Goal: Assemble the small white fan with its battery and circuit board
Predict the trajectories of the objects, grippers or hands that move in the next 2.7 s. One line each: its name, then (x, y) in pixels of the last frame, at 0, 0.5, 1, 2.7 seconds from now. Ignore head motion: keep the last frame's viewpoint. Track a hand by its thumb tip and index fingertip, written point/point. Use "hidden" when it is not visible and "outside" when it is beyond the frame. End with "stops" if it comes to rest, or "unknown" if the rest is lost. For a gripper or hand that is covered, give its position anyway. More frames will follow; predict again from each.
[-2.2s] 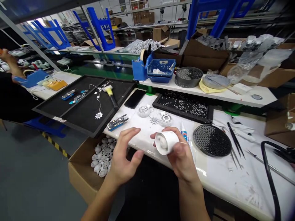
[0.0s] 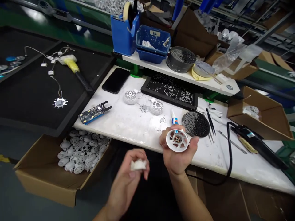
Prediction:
white cylindrical fan housing: (177, 141) (192, 136) (191, 137) outside
small white fan impeller: (138, 165) (140, 119) hidden hidden
left hand: (139, 166)/(144, 163) (143, 122)/(147, 114) (138, 133)/(148, 122) outside
right hand: (201, 135)/(173, 132) (218, 137)/(181, 141) (214, 135)/(182, 140) unknown

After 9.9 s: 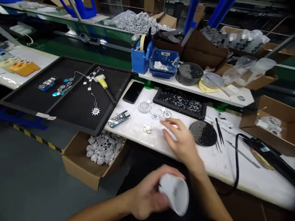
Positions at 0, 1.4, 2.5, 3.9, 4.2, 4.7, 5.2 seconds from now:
black circuit board with blue battery: (119, 119) (119, 119) (119, 119) (135, 137) (136, 136) stops
white cylindrical fan housing: (174, 192) (158, 141) (147, 142) (150, 136) stops
left hand: (167, 206)/(185, 181) (158, 145)/(159, 133) (141, 146)/(142, 142) (131, 138)/(140, 128) (133, 139)/(141, 129) stops

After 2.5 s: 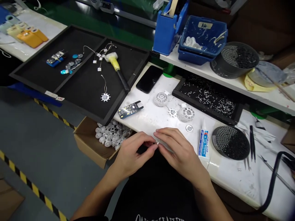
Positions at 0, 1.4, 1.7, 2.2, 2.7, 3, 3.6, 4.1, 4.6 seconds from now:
black circuit board with blue battery: (130, 110) (148, 133) (149, 133) (149, 133) (151, 132) (151, 132) (144, 135) (156, 159) (173, 178)
white cylindrical fan housing: (164, 144) (167, 137) (168, 137) (168, 137) (168, 136) (168, 134) (174, 141) (183, 136) (185, 138)
left hand: (155, 146)/(156, 142) (144, 136)/(156, 125) (146, 137)/(156, 126) (146, 136)/(157, 126) (148, 136)/(158, 124) (147, 136)/(156, 122) (141, 141)/(145, 126) (151, 168)/(159, 149) (169, 193)/(176, 164)
right hand: (160, 145)/(153, 134) (157, 132)/(156, 134) (159, 132)/(158, 135) (159, 132)/(157, 135) (161, 129)/(158, 131) (162, 132)/(162, 127) (170, 145)/(174, 131) (173, 140)/(183, 125) (172, 139)/(184, 126)

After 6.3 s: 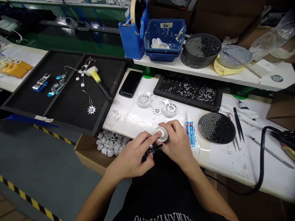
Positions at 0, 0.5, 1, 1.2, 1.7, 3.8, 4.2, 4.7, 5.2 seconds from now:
black circuit board with blue battery: (151, 151) (151, 150) (151, 149) (151, 149) (151, 150) (199, 172) (180, 157) (177, 160) hidden
white cylindrical fan housing: (161, 134) (161, 135) (161, 135) (161, 135) (162, 134) (219, 156) (194, 142) (191, 146) (183, 142)
small white fan impeller: (161, 134) (161, 133) (161, 134) (161, 133) (161, 133) (150, 135) (165, 145) (169, 139) hidden
left hand: (149, 154)/(161, 132) (150, 154)/(161, 131) (150, 153)/(161, 131) (149, 154)/(160, 130) (149, 154)/(160, 132) (159, 129)/(161, 122) (167, 150)/(170, 135) (167, 144)/(174, 138) (180, 149)/(192, 141)
right hand: (158, 135)/(159, 127) (159, 136)/(159, 126) (158, 135)/(158, 126) (158, 136)/(159, 126) (158, 136)/(159, 126) (199, 158)/(209, 144) (179, 139)/(185, 134) (175, 143)/(184, 137) (174, 143)/(175, 133)

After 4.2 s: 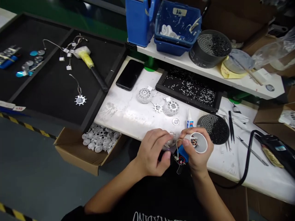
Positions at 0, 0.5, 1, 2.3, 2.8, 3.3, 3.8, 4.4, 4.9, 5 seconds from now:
black circuit board with blue battery: (182, 157) (180, 160) hidden (179, 158) (175, 152) (130, 141) (126, 143) (131, 137) (127, 129) (129, 122)
white cylindrical fan housing: (197, 143) (195, 147) (185, 142) (187, 139) (189, 134) (163, 132) (159, 130) (160, 130) stops
small white fan impeller: (168, 144) (169, 138) hidden (190, 138) (189, 132) (162, 129) (162, 129) (159, 129) stops
left hand: (169, 150)/(174, 134) (167, 143)/(175, 137) (183, 149)/(198, 143) (184, 165)/(191, 140) (186, 161)/(176, 140) (139, 142)/(133, 129) (136, 143)/(130, 130) (139, 138)/(136, 127) (136, 129)/(132, 118) (136, 124)/(133, 112)
right hand: (181, 139)/(188, 134) (178, 143)/(188, 137) (175, 142)/(178, 132) (174, 138)/(188, 123) (184, 130)/(187, 125) (152, 137)/(159, 122) (151, 136)/(155, 122) (152, 135)/(158, 126) (152, 136)/(161, 128) (152, 136)/(163, 130)

